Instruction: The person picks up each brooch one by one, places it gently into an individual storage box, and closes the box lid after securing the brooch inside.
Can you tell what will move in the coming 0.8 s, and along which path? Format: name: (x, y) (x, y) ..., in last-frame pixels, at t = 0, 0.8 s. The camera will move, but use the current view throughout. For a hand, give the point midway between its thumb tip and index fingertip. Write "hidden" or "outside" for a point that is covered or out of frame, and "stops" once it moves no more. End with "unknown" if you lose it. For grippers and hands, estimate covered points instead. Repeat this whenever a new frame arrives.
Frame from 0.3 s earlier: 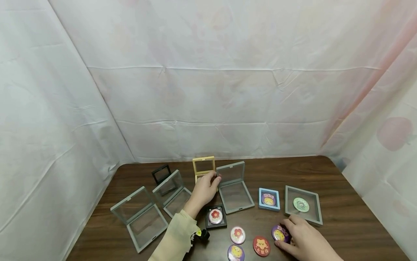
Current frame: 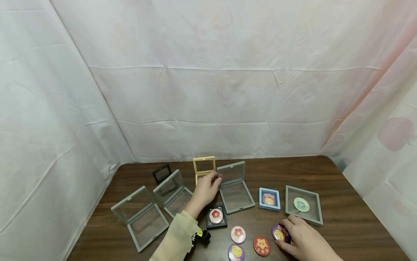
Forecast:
purple round brooch with yellow cartoon: (281, 234) (277, 224)
right hand: (278, 239) (276, 228)

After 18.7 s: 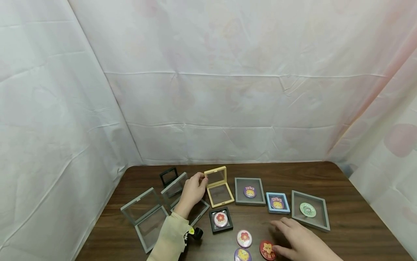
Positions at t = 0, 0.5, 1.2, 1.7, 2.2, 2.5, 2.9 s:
red round brooch with yellow star: (268, 250) (268, 250) (268, 250) (269, 250) (266, 245) (262, 238) (253, 225)

